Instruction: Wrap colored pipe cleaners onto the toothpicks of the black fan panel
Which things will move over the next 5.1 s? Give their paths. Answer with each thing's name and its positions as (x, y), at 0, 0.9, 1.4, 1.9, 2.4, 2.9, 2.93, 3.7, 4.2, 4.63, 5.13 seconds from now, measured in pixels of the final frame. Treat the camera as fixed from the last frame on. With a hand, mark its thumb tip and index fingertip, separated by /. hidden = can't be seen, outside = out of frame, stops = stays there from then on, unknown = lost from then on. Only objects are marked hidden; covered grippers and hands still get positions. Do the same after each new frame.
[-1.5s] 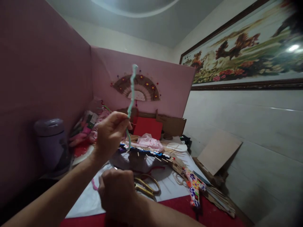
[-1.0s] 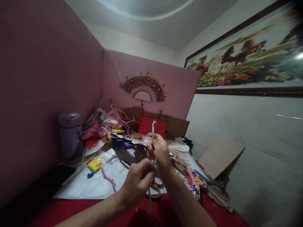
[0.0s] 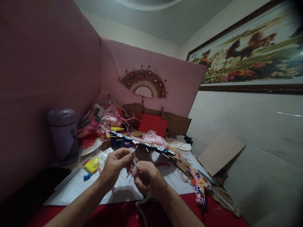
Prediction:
mint green pipe cleaner: (145, 199) (155, 198) (155, 198) (155, 204) (144, 196) (133, 185) (134, 186) (148, 198) (149, 198) (152, 197) (154, 197)
left hand: (134, 154)/(135, 157) (135, 158)/(131, 163) (133, 155)/(131, 161) (136, 161)/(132, 166) (126, 152)/(122, 158) (117, 148)/(114, 151) (119, 148)/(116, 152) (135, 158)/(132, 163) (136, 160)/(135, 161) (135, 162)/(137, 165) (137, 162)/(137, 164)
right hand: (138, 164)/(134, 175) (135, 172)/(136, 179) (134, 170)/(137, 179) (132, 165)/(134, 172) (129, 170)/(129, 178) (128, 180)/(127, 188) (128, 178)/(126, 188) (134, 166)/(131, 170) (135, 163)/(136, 167) unknown

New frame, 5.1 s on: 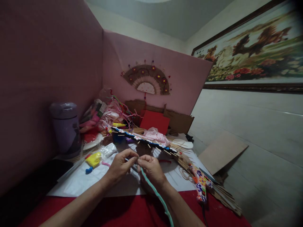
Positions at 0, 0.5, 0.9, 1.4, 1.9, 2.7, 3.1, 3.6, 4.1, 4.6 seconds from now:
mint green pipe cleaner: (156, 192) (153, 194) (155, 193) (159, 192) (153, 193) (146, 196) (148, 195) (148, 196) stops

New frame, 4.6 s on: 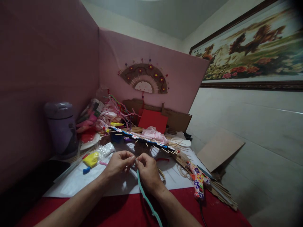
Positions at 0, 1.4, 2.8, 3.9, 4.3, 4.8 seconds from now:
left hand: (138, 157)/(134, 161) (137, 157)/(133, 159) (133, 159)/(136, 163) (134, 158)/(134, 161) (129, 160)/(132, 163) (129, 163)/(134, 166)

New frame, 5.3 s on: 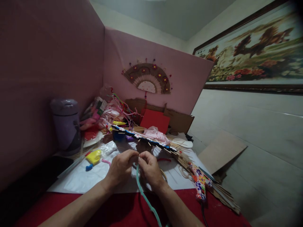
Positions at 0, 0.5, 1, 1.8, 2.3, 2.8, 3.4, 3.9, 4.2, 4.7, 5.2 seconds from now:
mint green pipe cleaner: (143, 194) (148, 192) (158, 193) (153, 197) (157, 197) (156, 199) (158, 199) (158, 198) (157, 197) (157, 199) (158, 200)
left hand: (135, 158)/(140, 158) (139, 156)/(138, 159) (136, 157)/(136, 160) (132, 160)/(135, 165) (139, 156)/(137, 158) (134, 157)/(135, 163) (136, 158)/(136, 162) (135, 157)/(137, 160) (134, 156)/(136, 160) (132, 162)/(134, 166) (135, 159)/(135, 164)

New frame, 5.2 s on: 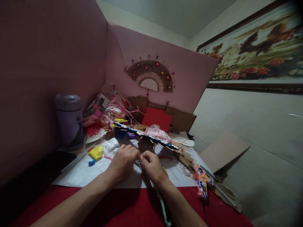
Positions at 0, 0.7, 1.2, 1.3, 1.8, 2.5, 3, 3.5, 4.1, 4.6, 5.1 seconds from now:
mint green pipe cleaner: (159, 195) (159, 198) (159, 197) (160, 197) (160, 196) (159, 193) (160, 192) (160, 191) (157, 190) (158, 190) (157, 184)
left hand: (137, 155)/(137, 160) (132, 158)/(135, 163) (133, 159)/(136, 163) (134, 160)/(136, 163) (135, 158)/(136, 162) (139, 154)/(140, 156) (136, 153)/(138, 157) (138, 154)/(139, 158) (140, 153)/(139, 155) (137, 154)/(138, 159) (143, 153)/(142, 153)

